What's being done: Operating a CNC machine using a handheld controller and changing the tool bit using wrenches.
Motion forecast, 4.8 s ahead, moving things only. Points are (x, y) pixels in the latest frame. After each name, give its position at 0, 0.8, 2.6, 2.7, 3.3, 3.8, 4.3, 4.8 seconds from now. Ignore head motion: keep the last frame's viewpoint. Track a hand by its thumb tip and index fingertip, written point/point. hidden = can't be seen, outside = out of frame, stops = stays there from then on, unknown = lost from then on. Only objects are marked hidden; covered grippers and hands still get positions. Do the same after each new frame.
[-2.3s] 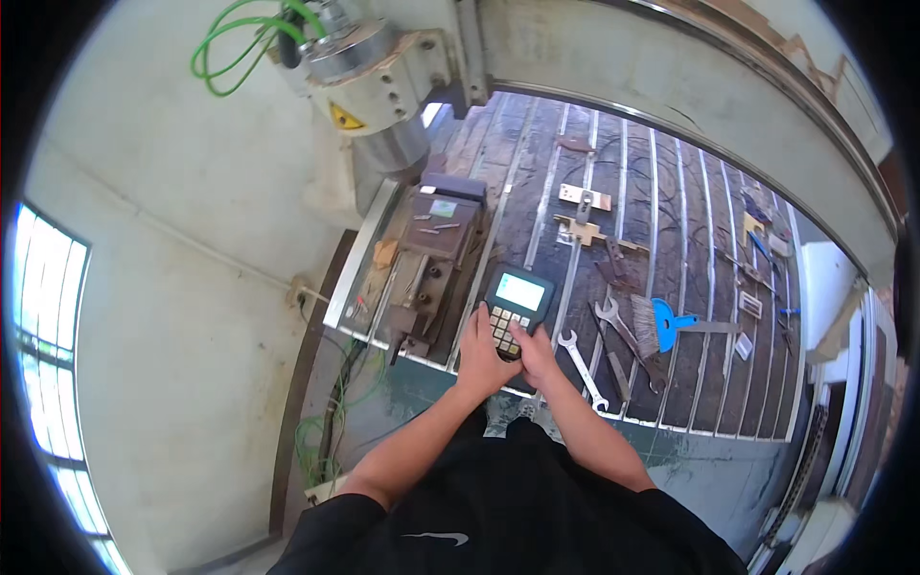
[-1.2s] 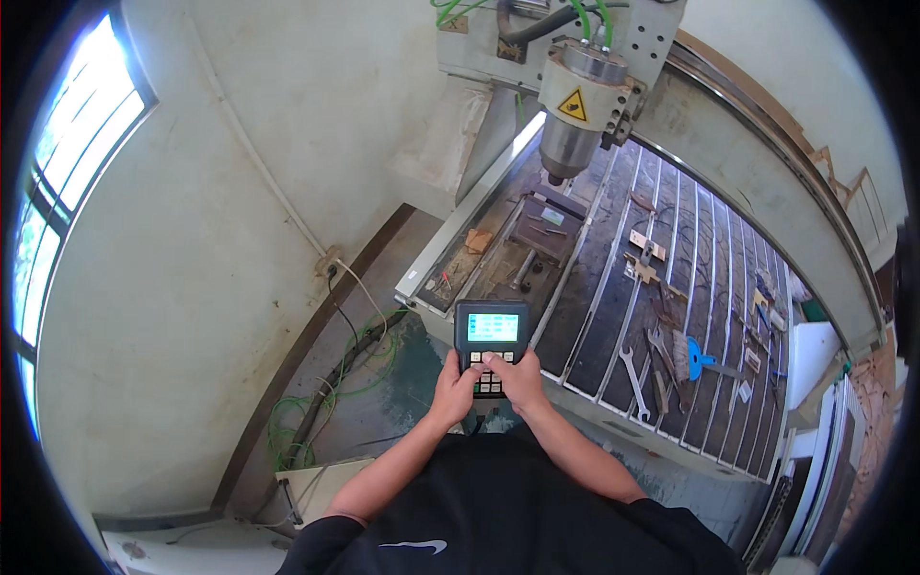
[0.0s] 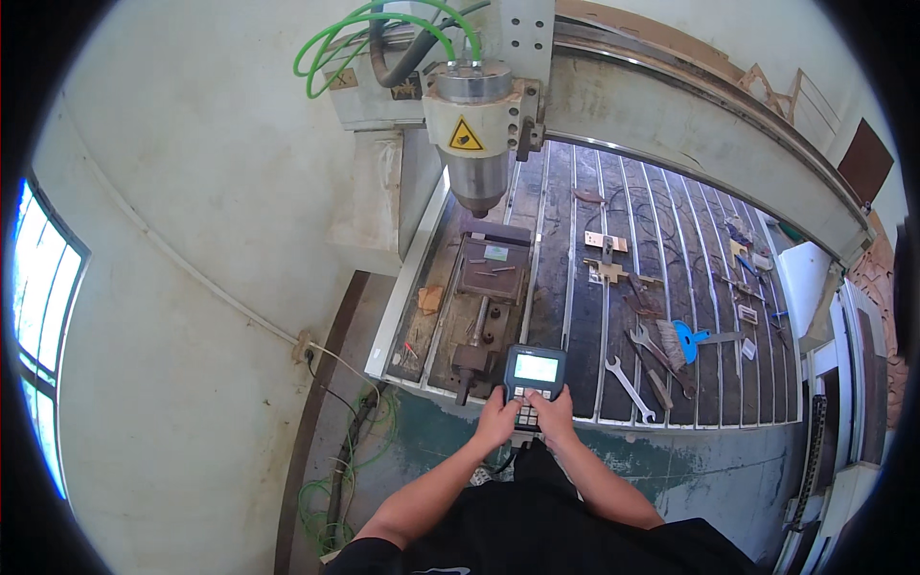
black handheld CNC controller with keypad: (533, 385) (536, 376) (553, 368) (553, 368) (552, 379) stops
left hand: (517, 399)/(513, 393) (520, 386)/(513, 382) (545, 366)/(530, 369) (545, 367)/(530, 369) (534, 377)/(528, 377) (535, 379)/(529, 372) stops
right hand: (530, 391)/(543, 382) (533, 379)/(548, 372) (552, 381)/(564, 371) (552, 382)/(564, 371) (549, 396)/(572, 376) stops

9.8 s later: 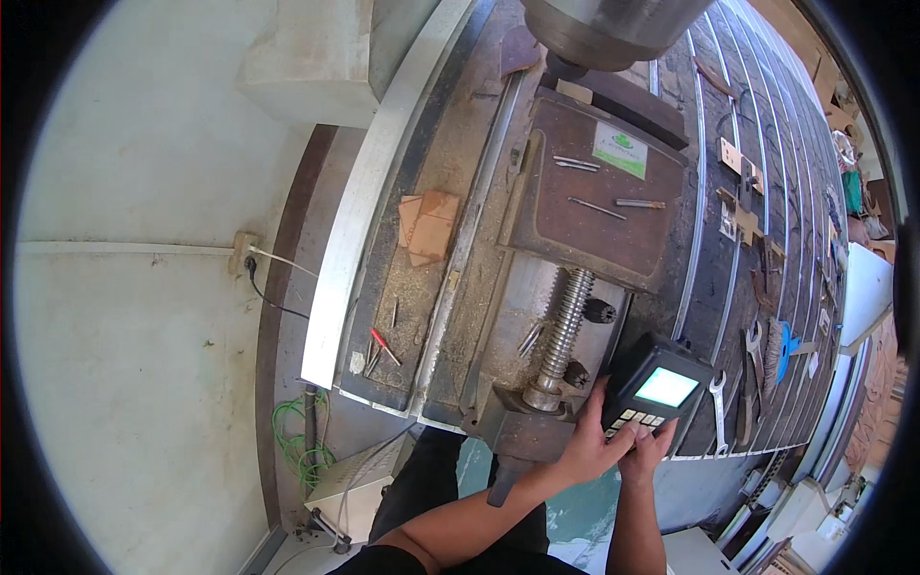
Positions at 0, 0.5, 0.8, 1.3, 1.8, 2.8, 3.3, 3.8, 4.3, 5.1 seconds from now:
black handheld CNC controller with keypad: (655, 392) (660, 394) (659, 395) (648, 391) (657, 390) (641, 391) (632, 378) (636, 380) (645, 388) (656, 391)
left hand: (636, 425)/(614, 372) (638, 431)/(614, 380) (636, 432)/(613, 383) (630, 424)/(609, 376) (573, 552)/(609, 508) (538, 60)/(541, 59) (527, 54)/(528, 48) (546, 59)/(544, 42) (554, 54)/(554, 39) (610, 312)/(593, 233)
right hand: (640, 428)/(660, 390) (646, 430)/(669, 393) (652, 437)/(666, 392) (640, 426)/(662, 384) (654, 419)/(667, 385) (634, 416)/(659, 376) (630, 406)/(658, 366) (635, 407)/(655, 368) (646, 416)/(655, 384) (651, 417)/(659, 385)

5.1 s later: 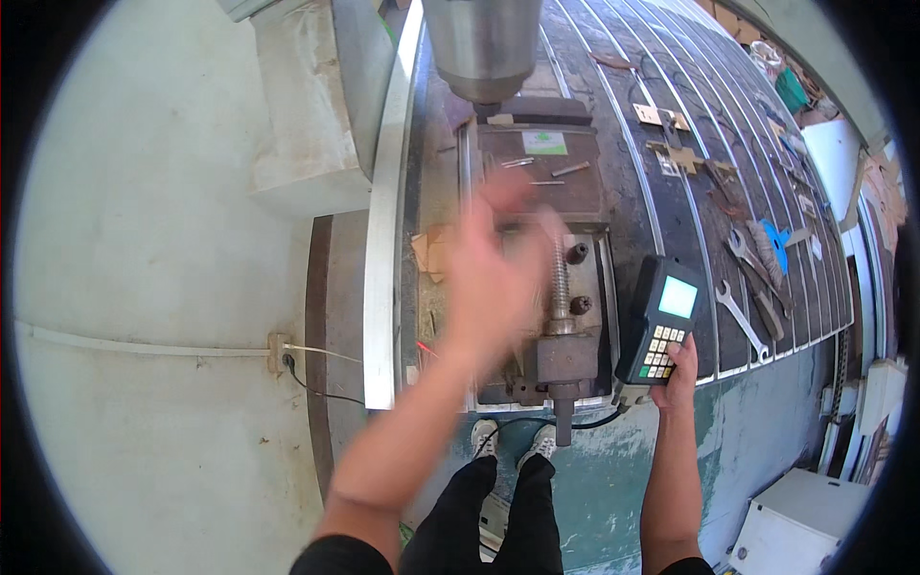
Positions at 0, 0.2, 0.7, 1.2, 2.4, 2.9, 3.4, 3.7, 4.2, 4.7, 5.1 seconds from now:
black handheld CNC controller with keypad: (663, 322) (668, 333) (662, 333) (659, 332) (656, 337) (675, 347) stops
left hand: (561, 241)/(528, 198) (685, 400)/(664, 348) (646, 348)/(630, 340) (645, 348)/(628, 340) (646, 359)/(625, 340) (652, 378)/(624, 332) (657, 378)/(624, 333) (654, 375)/(627, 331) (651, 376)/(628, 331) (646, 374)/(624, 331) (664, 364)/(636, 335)
right hand: (668, 344)/(664, 318) (677, 361)/(672, 330) (663, 365)/(670, 326) (662, 364)/(669, 322) (657, 372)/(669, 328) (674, 387)/(687, 347) (677, 386)/(689, 348) (673, 382)/(685, 341) (675, 381)/(684, 339) (670, 381)/(682, 341) (667, 379)/(684, 341)

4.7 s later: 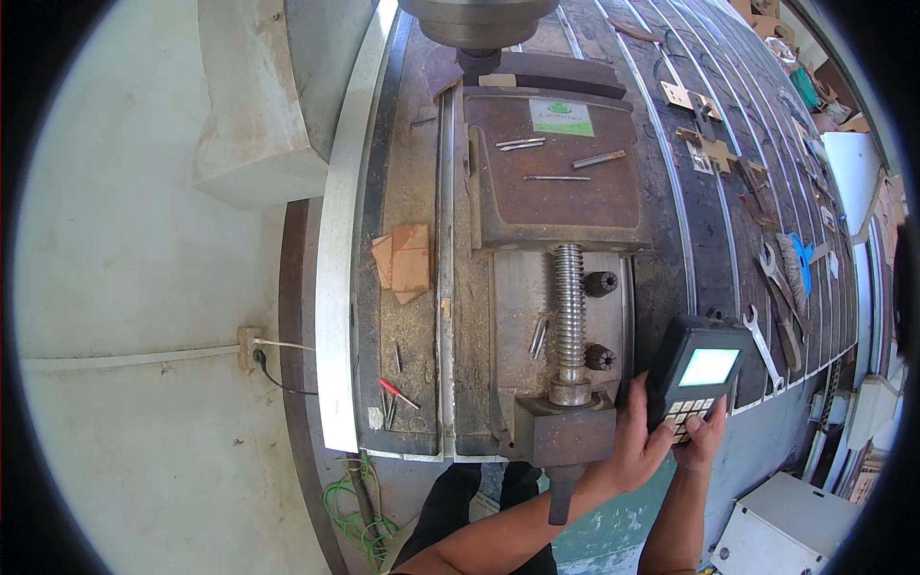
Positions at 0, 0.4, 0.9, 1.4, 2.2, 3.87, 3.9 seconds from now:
left hand: (669, 419)/(650, 365) (692, 410)/(662, 370) (685, 405)/(657, 375) (669, 415)/(649, 373) (684, 411)/(656, 368) (675, 409)/(650, 371) (675, 410)/(650, 370)

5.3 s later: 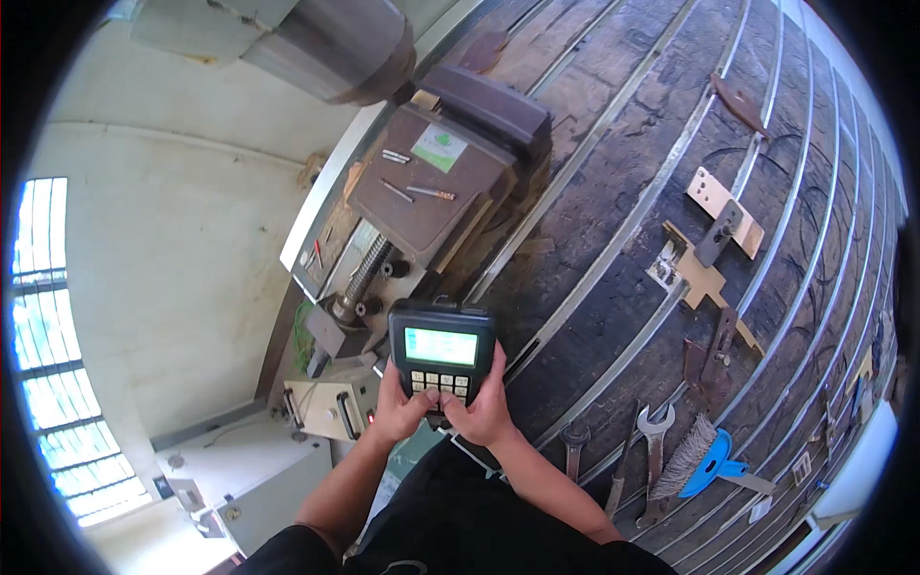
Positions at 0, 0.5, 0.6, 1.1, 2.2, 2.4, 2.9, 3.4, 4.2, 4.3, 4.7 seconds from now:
black handheld CNC controller with keypad: (440, 359) (437, 369) (435, 368) (434, 365) (436, 363) (433, 364) (434, 365) (434, 362) (433, 346) (443, 338) (453, 334)
left hand: (434, 392)/(421, 346) (429, 402)/(415, 359) (429, 402)/(415, 359) (428, 388)/(426, 361) (352, 196)/(337, 174) (367, 121)/(349, 111) (379, 101)/(370, 95) (382, 97)/(370, 90) (422, 377)/(407, 338) (428, 376)/(417, 336) (436, 371)/(428, 330)
right hand: (443, 392)/(486, 335) (440, 401)/(481, 341) (440, 401)/(480, 341) (438, 400)/(481, 340) (439, 397)/(482, 341) (437, 398)/(480, 341) (437, 397)/(479, 341) (437, 396)/(479, 339) (443, 379)/(479, 325) (447, 375)/(481, 323) (453, 369)/(485, 319)

